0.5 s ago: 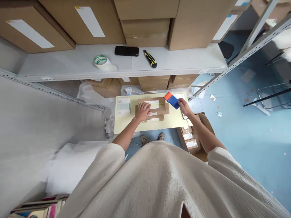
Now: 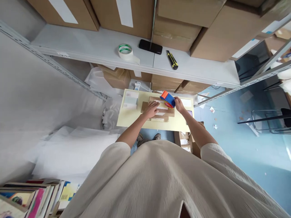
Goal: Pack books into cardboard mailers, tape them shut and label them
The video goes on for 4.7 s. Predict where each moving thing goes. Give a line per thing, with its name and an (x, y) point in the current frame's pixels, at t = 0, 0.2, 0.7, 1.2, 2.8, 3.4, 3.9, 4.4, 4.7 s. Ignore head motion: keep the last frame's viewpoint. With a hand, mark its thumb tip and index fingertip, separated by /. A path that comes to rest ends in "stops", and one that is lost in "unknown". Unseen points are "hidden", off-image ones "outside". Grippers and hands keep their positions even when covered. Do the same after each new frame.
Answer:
blue and orange tape dispenser: (168, 99) (170, 99) (170, 100) (169, 101) (167, 102) (166, 102) (166, 103) (168, 103) (173, 104)
left hand: (157, 110)/(161, 104) (157, 110)/(160, 104) (162, 94)/(160, 94) (160, 99)/(157, 94) unknown
right hand: (173, 97)/(173, 100) (169, 103)/(173, 102) (168, 107)/(174, 103) (168, 108)/(172, 102) (169, 107)/(171, 102) (170, 107)/(170, 101) (171, 107)/(170, 101) (172, 108)/(173, 103) (176, 111)/(176, 105)

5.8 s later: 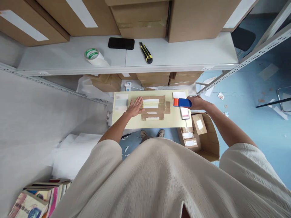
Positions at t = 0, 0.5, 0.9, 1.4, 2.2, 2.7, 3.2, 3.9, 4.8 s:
small cardboard mailer box: (152, 107) (152, 106) (152, 106) (152, 106) (151, 106) (148, 107) (147, 106) (147, 104) (145, 100)
blue and orange tape dispenser: (182, 103) (175, 103) (172, 103) (172, 103) (177, 108) (173, 110) (174, 114) stops
right hand: (188, 108)/(187, 102) (181, 108)/(179, 103) (176, 107)/(174, 101) (173, 106)/(173, 101) (177, 109)/(180, 109) (171, 114)/(173, 112) (159, 103)/(161, 99) (160, 107)/(164, 104) (161, 101)/(162, 99)

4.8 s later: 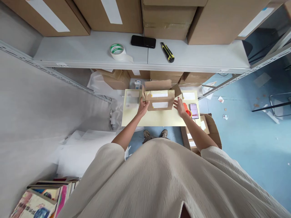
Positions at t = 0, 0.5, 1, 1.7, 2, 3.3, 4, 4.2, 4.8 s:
small cardboard mailer box: (160, 97) (161, 101) stops
book in white wrapping: (132, 99) (132, 99) (132, 99) (132, 99) (132, 99) (127, 82) (159, 104) (158, 102) (158, 102)
left hand: (149, 101)/(141, 96) (148, 103)/(151, 99) (152, 111)/(152, 106) (139, 100)/(140, 97) (128, 103)/(126, 101) (123, 93)/(115, 91) (154, 101)/(154, 97) (146, 98)/(146, 94) (153, 119)/(151, 105)

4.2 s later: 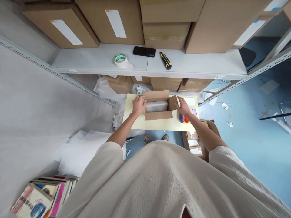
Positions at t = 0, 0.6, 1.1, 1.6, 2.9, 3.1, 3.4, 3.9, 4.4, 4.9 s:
blue and orange tape dispenser: (184, 119) (184, 119) (184, 119) (184, 119) (181, 106) (176, 100) (163, 99) (163, 100) (164, 103) (165, 102)
left hand: (145, 101)/(145, 98) (151, 123)/(150, 109) (147, 110)/(147, 104) (149, 108)/(151, 97) (151, 112)/(151, 104) (151, 112)/(151, 105) (151, 112)/(152, 105) (150, 113)/(152, 106) (148, 110)/(151, 106) (156, 100)/(154, 98)
right hand: (174, 104)/(177, 96) (169, 102)/(167, 103) (170, 99)/(168, 102) (167, 102)/(166, 95) (184, 109)/(184, 110) (182, 102)/(181, 103) (169, 97)/(170, 100) (163, 107)/(169, 102) (166, 109)/(169, 103) (167, 109)/(169, 103)

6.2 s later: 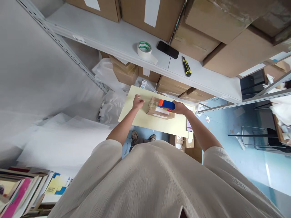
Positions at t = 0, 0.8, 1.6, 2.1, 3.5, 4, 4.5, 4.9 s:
blue and orange tape dispenser: (167, 105) (167, 105) (166, 105) (174, 106) (176, 112) (180, 113) (179, 116) (181, 118)
left hand: (144, 102)/(141, 96) (148, 105)/(148, 101) (154, 111)/(157, 100) (153, 110)/(155, 98) (152, 110)/(155, 99) (152, 111)/(155, 100) (153, 111)/(156, 101) (153, 111)/(157, 106)
right hand: (169, 111)/(172, 106) (169, 111)/(171, 106) (170, 112)/(170, 106) (177, 113)/(178, 108) (180, 117)/(179, 111) (181, 117)/(183, 116) (179, 120)/(179, 117) (168, 118)/(170, 108)

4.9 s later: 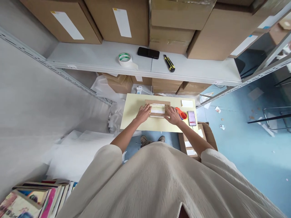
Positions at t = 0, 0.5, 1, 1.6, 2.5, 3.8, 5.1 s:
blue and orange tape dispenser: (181, 114) (181, 114) (181, 114) (181, 114) hidden (160, 104) (170, 107)
left hand: (149, 113)/(153, 107) (149, 115)/(149, 106) (146, 117)/(144, 106) (145, 118)/(147, 110) (159, 116)/(160, 109) (146, 107)/(148, 105) (164, 102)/(161, 97)

